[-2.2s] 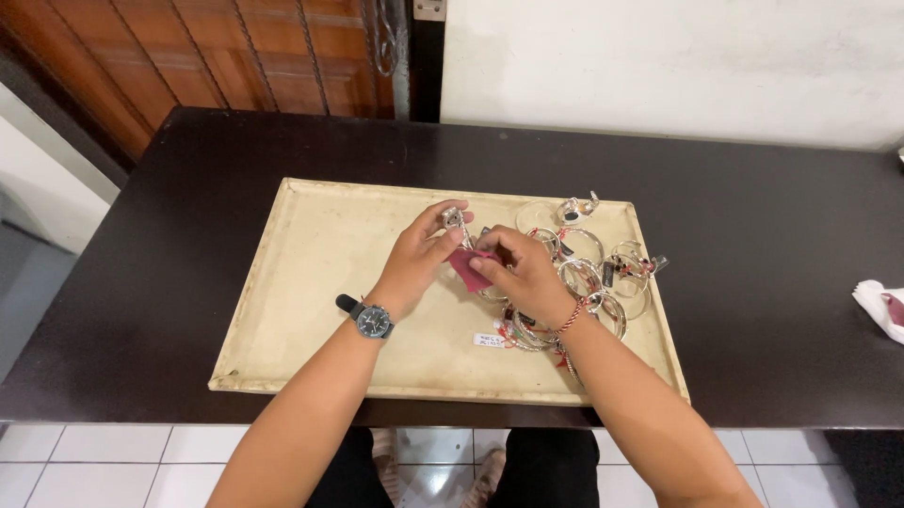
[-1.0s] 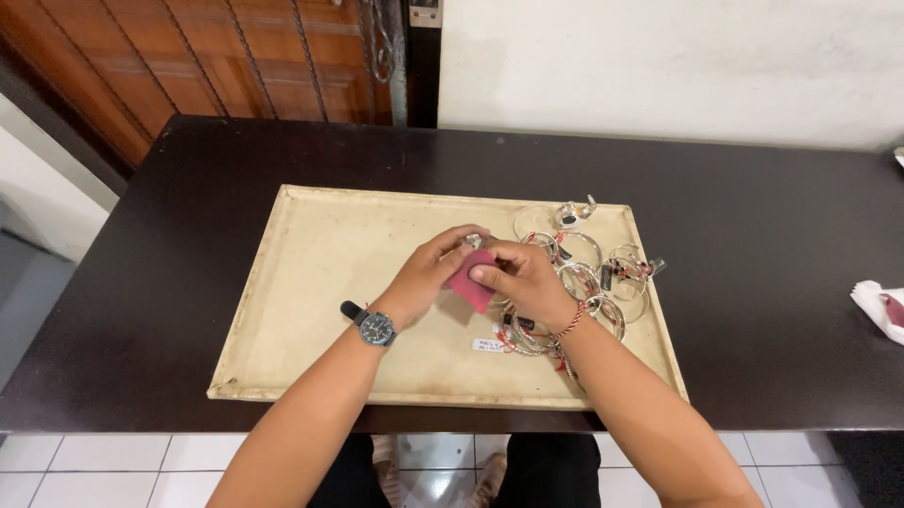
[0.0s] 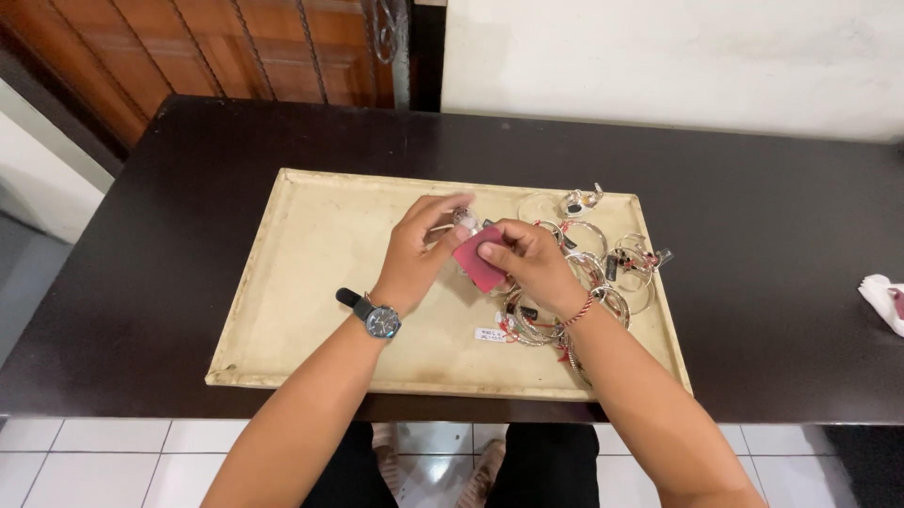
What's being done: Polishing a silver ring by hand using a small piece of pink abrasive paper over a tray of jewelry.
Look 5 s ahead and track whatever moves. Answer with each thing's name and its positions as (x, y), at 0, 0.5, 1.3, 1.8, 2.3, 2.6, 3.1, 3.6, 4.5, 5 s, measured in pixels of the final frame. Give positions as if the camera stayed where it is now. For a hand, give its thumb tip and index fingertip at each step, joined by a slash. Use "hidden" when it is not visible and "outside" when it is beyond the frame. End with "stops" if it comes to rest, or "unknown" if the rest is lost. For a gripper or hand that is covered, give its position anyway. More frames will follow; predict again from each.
silver bangle ring: (463, 224) (471, 227) (475, 225) (471, 223) (476, 223) (477, 228) (481, 225) stops
left hand: (470, 222)/(471, 196) (470, 227)/(472, 198) (459, 222)/(469, 207) (452, 219)/(461, 198) (473, 235)/(471, 188) (494, 260)/(482, 193) (497, 269)/(487, 200) (493, 260)/(482, 199) (482, 259)/(483, 205) (486, 262)/(487, 206)
right hand: (479, 249)/(482, 252) (481, 245)/(488, 241) (489, 241)/(489, 228) (486, 244)/(485, 232) (486, 247)/(487, 248) (483, 244)/(484, 257) (492, 239)/(492, 247) (483, 241)/(487, 239) stops

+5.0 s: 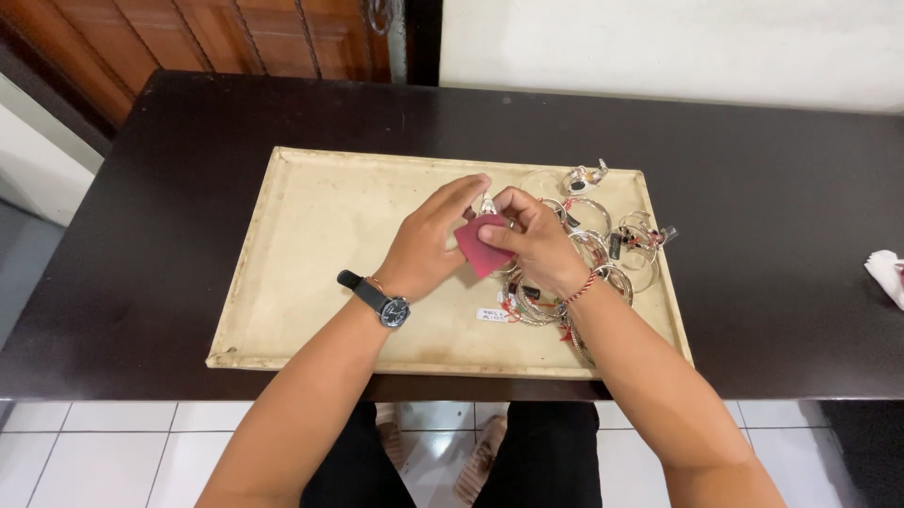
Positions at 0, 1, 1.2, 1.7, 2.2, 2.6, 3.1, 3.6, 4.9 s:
silver bangle ring: (484, 206) (484, 203) (482, 204) (477, 206) (466, 220) (471, 219) (469, 221) (468, 223) (457, 211)
pink abrasive paper: (483, 244) (481, 238) (487, 227) (488, 225) (490, 228) (499, 218) (505, 205) (502, 203) (484, 232)
left hand: (485, 239)/(487, 181) (486, 241)/(483, 175) (497, 253)/(493, 181) (491, 246)/(497, 177) (484, 237)/(481, 167) (482, 241)/(481, 166) (479, 238)/(473, 161) (482, 240)/(481, 165) (483, 233)/(463, 163)
right hand: (478, 230)/(488, 216) (480, 221)/(490, 223) (487, 209)/(491, 224) (491, 210)/(493, 219) (495, 209)/(496, 210) (503, 200)/(498, 210) (512, 188)/(505, 207) (514, 189)/(512, 211) (489, 214)/(495, 221)

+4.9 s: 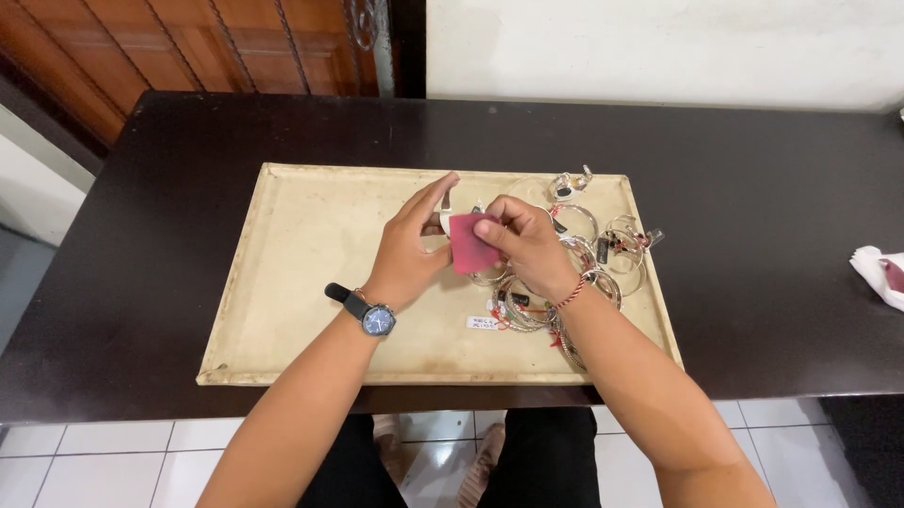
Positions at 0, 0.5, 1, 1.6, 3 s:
silver bangle ring: (445, 222) (454, 218) (460, 223) (478, 191) (425, 202)
pink abrasive paper: (473, 241) (476, 235) (484, 216) stops
left hand: (472, 242)/(449, 174) (478, 247)/(459, 176) (481, 247)/(474, 225) (464, 238)/(476, 228) (428, 214)/(432, 221)
right hand: (477, 223)/(484, 230) (483, 217)/(484, 232) (500, 199)/(495, 211) (482, 211)/(485, 213) (498, 211)/(490, 207)

